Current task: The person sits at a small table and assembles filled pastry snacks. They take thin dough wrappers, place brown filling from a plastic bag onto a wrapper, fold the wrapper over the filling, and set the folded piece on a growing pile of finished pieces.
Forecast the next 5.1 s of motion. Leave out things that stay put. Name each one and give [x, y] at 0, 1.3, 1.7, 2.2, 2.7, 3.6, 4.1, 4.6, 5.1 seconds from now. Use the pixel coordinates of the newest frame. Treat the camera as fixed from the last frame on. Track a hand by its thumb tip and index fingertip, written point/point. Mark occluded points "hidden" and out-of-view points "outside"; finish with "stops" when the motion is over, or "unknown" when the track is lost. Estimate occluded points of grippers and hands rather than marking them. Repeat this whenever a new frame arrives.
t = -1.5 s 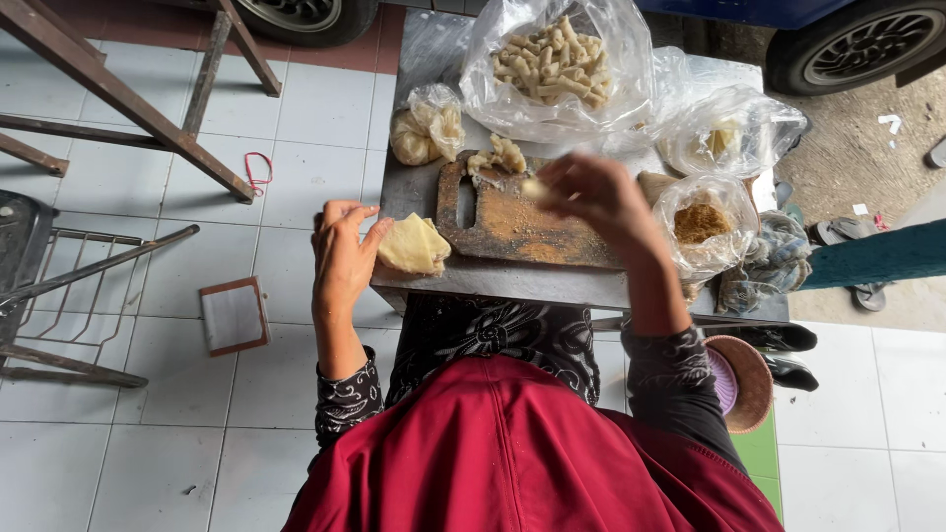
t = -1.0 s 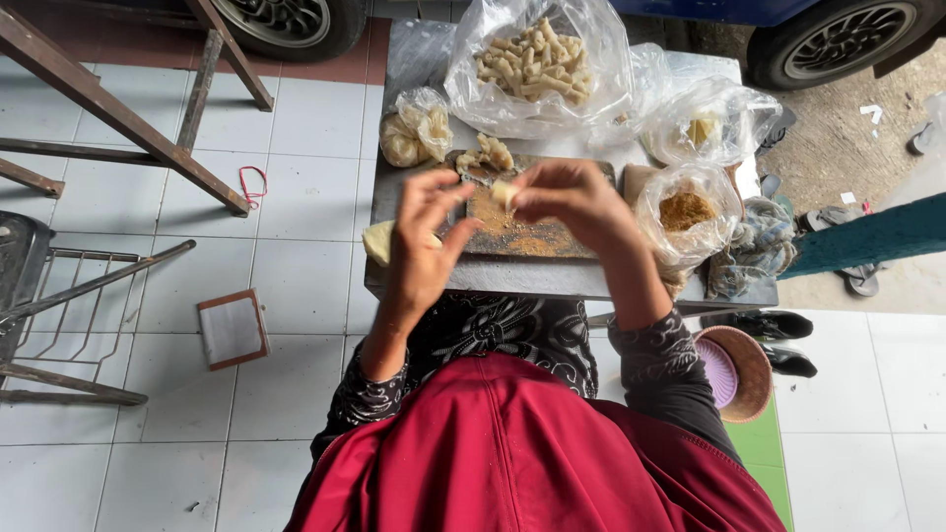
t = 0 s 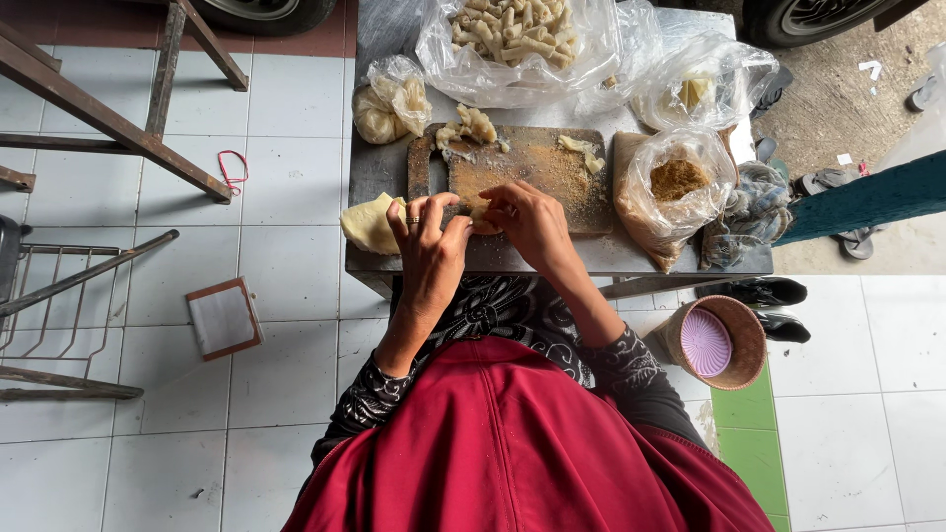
small filled dough wrapper: [480, 217] [479, 205] [474, 205] [469, 202] [467, 201] [474, 201] [475, 202] [478, 201] [483, 202]
left hand: [471, 229]/[465, 224] [455, 230]/[464, 213] [465, 219]/[468, 212] [464, 214]/[462, 211] [461, 201]/[455, 200] [467, 205]/[461, 202] [475, 217]/[468, 212] [474, 224]/[472, 209] [470, 224]/[474, 207]
right hand: [489, 214]/[485, 193] [495, 212]/[509, 201] [495, 212]/[492, 200] [487, 227]/[481, 211] [477, 208]/[479, 198] [476, 210]/[485, 193] [478, 215]/[486, 204] [487, 157]/[448, 145] [526, 172]/[478, 186]

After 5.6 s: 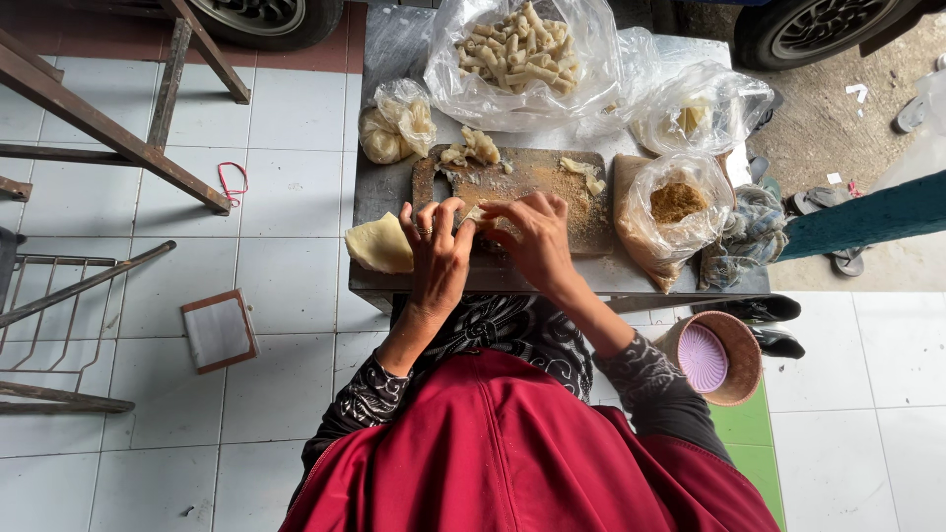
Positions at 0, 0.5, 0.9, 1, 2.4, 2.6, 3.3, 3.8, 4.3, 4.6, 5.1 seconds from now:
small stack of dough wrappers: [378, 242] [378, 242] [378, 242] [378, 242] [378, 242] [394, 243] [573, 188] [566, 190] [490, 227] [492, 233] [493, 241]
left hand: [467, 232]/[467, 225] [472, 220]/[469, 215] [462, 220]/[462, 218] [462, 220]/[464, 216] [374, 233]/[361, 221] [373, 234]/[366, 224] [364, 241]/[340, 208] [454, 236]/[442, 211] [473, 237]/[489, 238] [471, 242]/[490, 237] [487, 251]/[492, 253]
right hand: [485, 230]/[484, 202] [482, 225]/[489, 206] [485, 219]/[490, 208] [485, 222]/[488, 212] [550, 56]/[578, 16] [538, 38]/[557, 3] [570, 181]/[593, 142] [555, 185]/[570, 158] [493, 246]/[509, 213] [500, 250]/[514, 221] [509, 254]/[516, 234]

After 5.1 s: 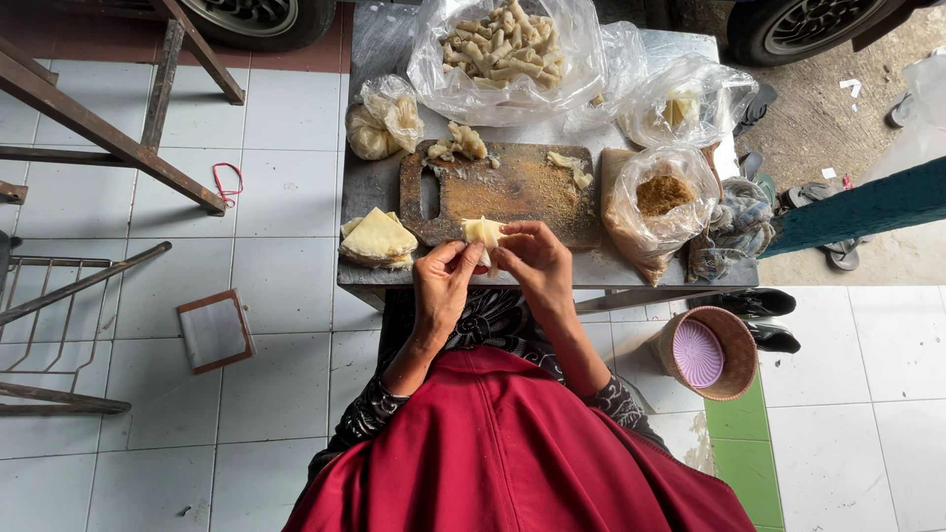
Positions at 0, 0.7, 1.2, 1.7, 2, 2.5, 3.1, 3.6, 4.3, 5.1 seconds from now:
small stack of dough wrappers: [480, 235] [412, 236] [464, 242] [466, 254] [417, 240] [435, 243] [434, 243] [437, 241] [441, 243] [444, 244]
thin dough wrapper: hidden hidden hidden [500, 242] [516, 181] [483, 212] [477, 207] [478, 208] [484, 206] [479, 200]
left hand: [478, 247]/[484, 249] [390, 239]/[396, 233] [457, 247]/[466, 245] [458, 254]/[458, 244] [396, 247]/[394, 233] [422, 246]/[420, 233] [420, 244]/[421, 234] [422, 242]/[427, 236] [428, 243]/[433, 243] [425, 230]/[427, 232]
right hand: [501, 250]/[508, 230] [481, 211]/[484, 194] [487, 237]/[490, 221] [515, 229]/[521, 216] [529, 195]/[538, 187] [477, 236]/[491, 208] [477, 218]/[484, 210] [493, 194]/[499, 170] [500, 201]/[511, 179] [524, 212]/[523, 191]

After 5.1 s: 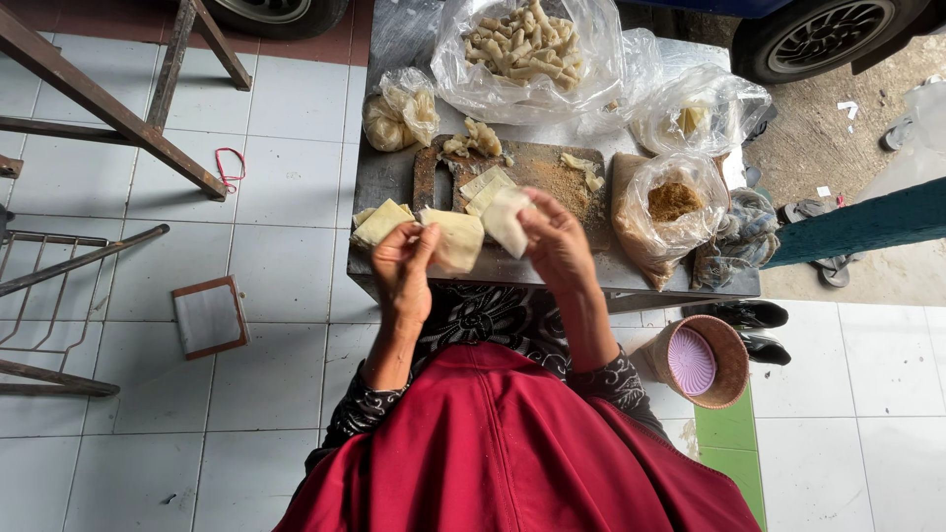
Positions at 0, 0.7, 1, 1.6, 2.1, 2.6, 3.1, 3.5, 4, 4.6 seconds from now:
small stack of dough wrappers: [451, 239] [391, 226] stops
thin dough wrapper: [507, 220] [496, 208] [504, 203] [505, 203] [503, 202] [498, 211] [502, 201] [502, 203] [502, 203] [491, 203]
left hand: [432, 224]/[433, 227] [390, 218]/[368, 190] [496, 225]/[495, 208] [498, 222]/[493, 208] [494, 219]/[492, 213] [493, 225]/[491, 217] [493, 225]/[492, 218] [493, 224]/[491, 217] [490, 224]/[489, 211] [478, 226]/[471, 221]
right hand: [531, 212]/[530, 192] [514, 213]/[509, 194] [528, 174]/[510, 161] [536, 191]/[491, 182] [551, 173]/[499, 161] [489, 154]/[440, 139] [540, 164]/[490, 160] [535, 198]/[505, 178] [529, 176]/[500, 163] [665, 191]/[676, 172]

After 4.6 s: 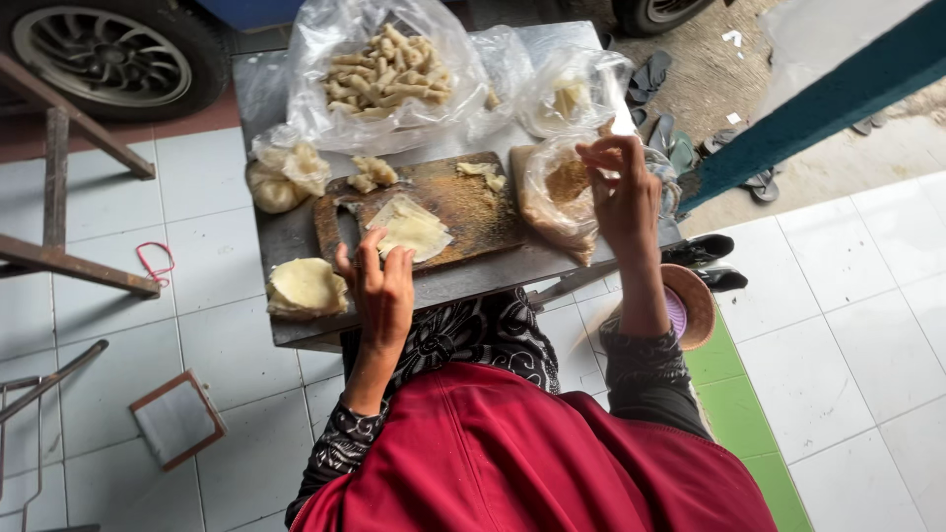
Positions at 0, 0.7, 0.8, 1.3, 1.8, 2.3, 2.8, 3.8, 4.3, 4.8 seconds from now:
left hand: [412, 251]/[403, 249] [387, 262]/[368, 254] [387, 261]/[368, 254] [395, 256]/[380, 253] [401, 255]/[396, 254] [414, 240]/[409, 244] [428, 242]/[422, 232] [428, 241]/[417, 238] [423, 251]/[416, 243] [426, 236]/[414, 236]
right hand: [574, 167]/[578, 148] [536, 173]/[534, 164] [536, 169]/[536, 159] [527, 175]/[550, 154] [439, 246]/[433, 237] [464, 231]/[474, 206] [455, 233]/[471, 204] [443, 237]/[441, 228] [441, 246]/[438, 230] [438, 228]/[444, 217]

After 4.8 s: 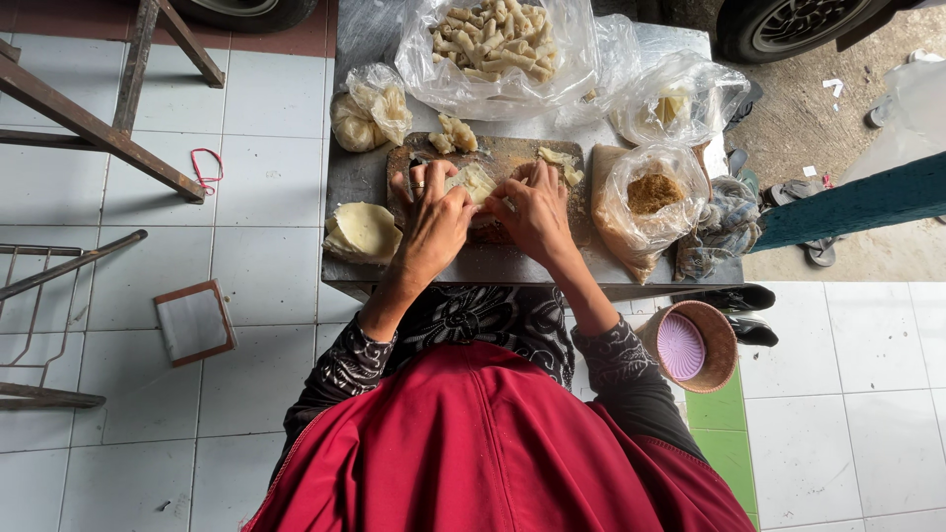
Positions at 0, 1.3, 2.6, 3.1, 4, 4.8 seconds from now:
left hand: [478, 210]/[466, 208] [473, 186]/[463, 177] [454, 207]/[439, 202] [442, 206]/[434, 205] [464, 205]/[450, 197] [467, 188]/[462, 188]
right hand: [490, 206]/[498, 196] [486, 195]/[493, 186] [608, 41]/[615, 11] [623, 184]/[618, 182] [489, 188]/[510, 178] [509, 206]/[530, 182]

